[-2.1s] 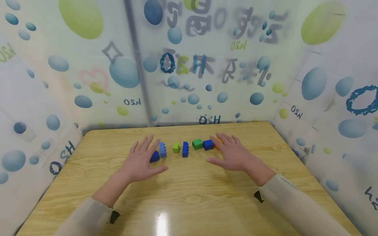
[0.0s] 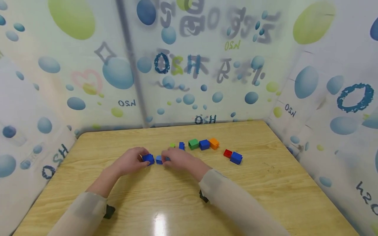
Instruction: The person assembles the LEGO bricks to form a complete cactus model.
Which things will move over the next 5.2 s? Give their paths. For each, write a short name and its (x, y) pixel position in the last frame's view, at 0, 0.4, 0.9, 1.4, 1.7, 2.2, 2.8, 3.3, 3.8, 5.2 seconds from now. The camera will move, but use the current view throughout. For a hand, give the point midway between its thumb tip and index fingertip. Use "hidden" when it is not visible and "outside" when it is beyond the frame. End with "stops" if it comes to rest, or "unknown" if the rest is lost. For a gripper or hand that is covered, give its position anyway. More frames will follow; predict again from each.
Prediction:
dark blue square brick: (149, 159) (150, 160) (154, 161) (163, 163) (172, 163) (182, 165) (184, 169) (188, 172) stops
light blue long brick: (162, 159) (171, 168) (186, 172) (199, 171) (202, 172) (198, 172) (200, 164) (201, 161) (198, 162) (192, 167)
left hand: (147, 160) (148, 161) (152, 162) (161, 165) (169, 164) (179, 166) (181, 169) (183, 174) stops
right hand: (160, 164) (171, 169) (184, 172) (196, 173) (200, 174) (197, 175) (198, 166) (197, 163) (193, 163) (189, 168)

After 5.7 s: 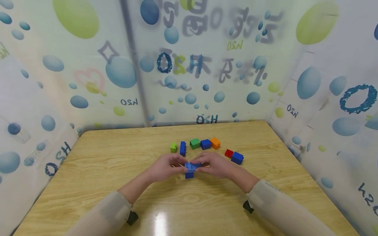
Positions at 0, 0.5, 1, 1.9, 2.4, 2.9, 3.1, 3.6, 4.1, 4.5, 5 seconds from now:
left hand: (184, 167) (184, 168) (183, 168) (183, 168) (184, 167) (178, 158) (172, 152) (170, 146) stops

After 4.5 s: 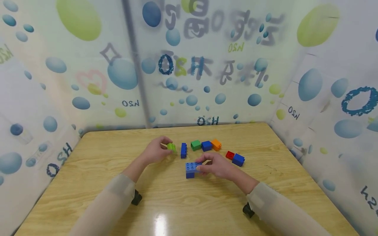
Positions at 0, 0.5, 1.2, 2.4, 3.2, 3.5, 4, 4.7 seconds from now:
lime green small brick: (171, 147) (173, 149) (185, 159) (190, 163) stops
left hand: (169, 148) (171, 149) (183, 159) (189, 163) (190, 163) (189, 163) (190, 163) (186, 153)

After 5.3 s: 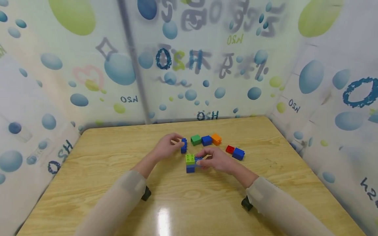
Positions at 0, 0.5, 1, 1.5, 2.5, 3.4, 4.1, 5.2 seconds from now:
dark blue long brick: (184, 146) (183, 146) (178, 144) (173, 143) (166, 142) (184, 155) stops
left hand: (180, 141) (185, 143) (180, 144) (172, 141) (169, 142) (186, 154) (189, 155) (189, 156)

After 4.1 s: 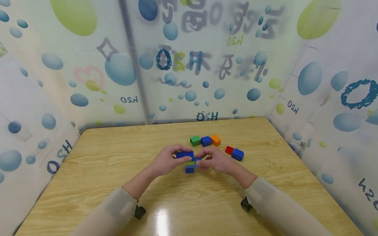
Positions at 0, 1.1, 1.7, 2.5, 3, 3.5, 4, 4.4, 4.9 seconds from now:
green square brick: (196, 140) (196, 140) (196, 140) (196, 140) (196, 140) (196, 140) (195, 140) (191, 140) (184, 139)
left hand: (189, 155) (189, 156) (189, 156) (185, 149) (183, 142) (190, 139) (193, 140) (189, 141) (181, 139)

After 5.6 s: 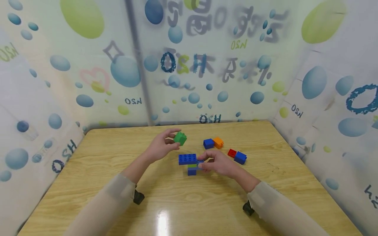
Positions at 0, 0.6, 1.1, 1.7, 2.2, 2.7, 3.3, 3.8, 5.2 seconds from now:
green square brick: (180, 138) (177, 143) (174, 147) (176, 153) stops
left hand: (178, 137) (175, 143) (173, 147) (176, 152) (178, 153) (178, 150) (179, 151) stops
right hand: (196, 163) (196, 163) (196, 163) (195, 163) (195, 163) (196, 163) (195, 163) (195, 163) (203, 157)

